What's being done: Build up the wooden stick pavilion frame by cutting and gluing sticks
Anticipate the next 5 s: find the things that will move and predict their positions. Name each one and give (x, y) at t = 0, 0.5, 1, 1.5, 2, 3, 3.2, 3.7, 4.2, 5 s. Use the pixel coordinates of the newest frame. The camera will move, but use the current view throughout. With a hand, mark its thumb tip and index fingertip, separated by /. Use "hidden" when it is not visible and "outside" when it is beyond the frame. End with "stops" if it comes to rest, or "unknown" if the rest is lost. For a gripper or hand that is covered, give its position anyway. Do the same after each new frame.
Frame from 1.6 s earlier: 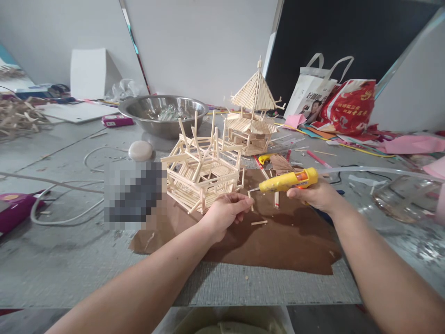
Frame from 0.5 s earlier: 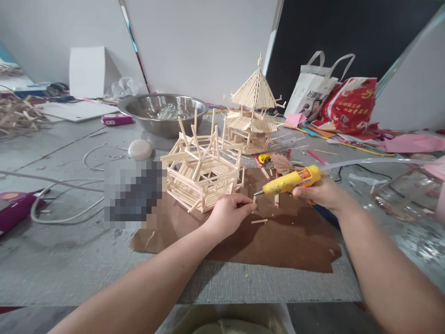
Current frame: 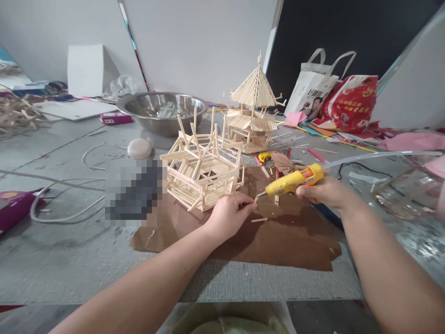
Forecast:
yellow hot glue gun: (296, 179) (296, 179) (296, 179) (296, 179) (296, 178) (292, 186) stops
short wooden stick: (255, 201) (255, 202) (255, 202) (254, 200) (253, 200) (248, 196) stops
left hand: (255, 206)/(258, 210) (255, 206)/(259, 209) (255, 206)/(259, 209) (255, 205)/(258, 209) (256, 201)/(254, 207) (252, 195)/(245, 204) stops
right hand: (293, 191)/(292, 190) (292, 193)/(292, 190) (293, 192)/(290, 188) (294, 191)/(293, 188) (294, 189)/(293, 188) (289, 202)/(283, 195) (290, 203)/(282, 194) (289, 203)/(282, 193) (289, 203)/(282, 196) (290, 204)/(285, 196)

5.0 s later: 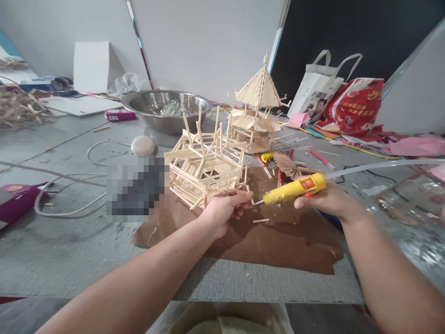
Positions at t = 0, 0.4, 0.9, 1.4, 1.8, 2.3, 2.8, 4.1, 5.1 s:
yellow hot glue gun: (296, 188) (299, 187) (313, 149) (308, 157) (305, 161) stops
short wooden stick: (250, 196) (250, 195) (252, 197) (251, 198) (254, 201) (257, 201) (259, 205) (262, 208) (232, 153)
left hand: (253, 194)/(247, 203) (253, 194)/(247, 202) (256, 196)/(249, 204) (255, 196)/(250, 205) (260, 198)/(256, 206) (262, 200)/(259, 210) (263, 202)/(252, 218) (268, 207)/(253, 219) (234, 199)/(238, 178)
right hand: (293, 205)/(288, 197) (296, 204)/(292, 194) (311, 148)/(312, 158) (305, 146)/(307, 157) (301, 147)/(303, 151) (263, 197)/(262, 200) (261, 204)/(260, 203) (262, 210)/(262, 210) (233, 148)/(237, 150)

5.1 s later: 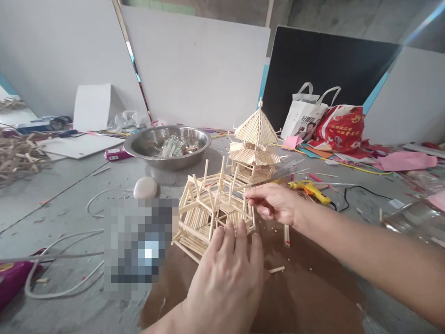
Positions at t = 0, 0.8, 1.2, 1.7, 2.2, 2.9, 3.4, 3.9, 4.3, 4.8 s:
short wooden stick: (244, 201) (233, 197) stops
right hand: (245, 195)/(249, 199) (237, 196)/(246, 195) (236, 196)/(246, 196) (236, 196)/(245, 197) (235, 196)/(242, 200) (235, 199)/(239, 201) stops

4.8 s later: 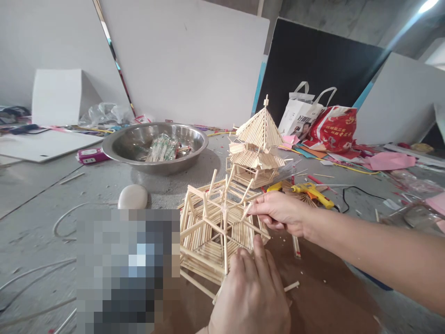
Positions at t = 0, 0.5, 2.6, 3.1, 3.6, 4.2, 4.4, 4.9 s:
short wooden stick: (246, 212) (249, 209) (257, 193) (256, 189) stops
short wooden stick: (291, 286) (291, 286) (291, 286) (292, 284) (303, 246) (262, 204) (259, 204) (257, 206)
left hand: (275, 280)/(269, 250) (277, 282)/(269, 251) (201, 201)/(188, 220) unknown
right hand: (246, 212)/(253, 217) (257, 201)/(256, 207) (270, 208)/(264, 207) (297, 277)/(294, 278) (308, 256)/(309, 262) (258, 210)/(270, 213) (255, 210)/(267, 212) (254, 209)/(260, 212)

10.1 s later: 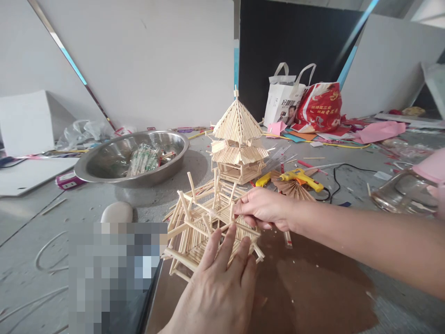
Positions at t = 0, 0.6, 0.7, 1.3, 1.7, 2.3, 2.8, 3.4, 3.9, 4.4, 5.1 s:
short wooden stick: (232, 212) (246, 202) (259, 199) (302, 292) (276, 265) (266, 266) (256, 260) (273, 268) (269, 264) (274, 274) (279, 281)
blue ratchet cutter: hidden (341, 215) (341, 215) (341, 215) (327, 218) (365, 225) (315, 258) (330, 275) (354, 269) (304, 264) (299, 275)
left hand: (263, 289)/(258, 260) (263, 293)/(261, 258) (271, 297)/(267, 259) (291, 303)/(294, 297) (273, 272)/(275, 275) (272, 273)/(273, 285) (263, 265)/(266, 279) (280, 272)/(278, 289) (271, 272)/(274, 282) (270, 283)/(277, 272) (276, 288)/(281, 289)
right hand: (229, 212)/(240, 218) (245, 204)/(251, 213) (256, 207)/(260, 216) (317, 303)/(306, 300) (333, 232)/(334, 226) (403, 246)/(373, 231) (344, 273)/(315, 262) (339, 293)/(302, 266) (349, 293)/(317, 259) (310, 269)/(293, 244) (307, 277)/(289, 256)

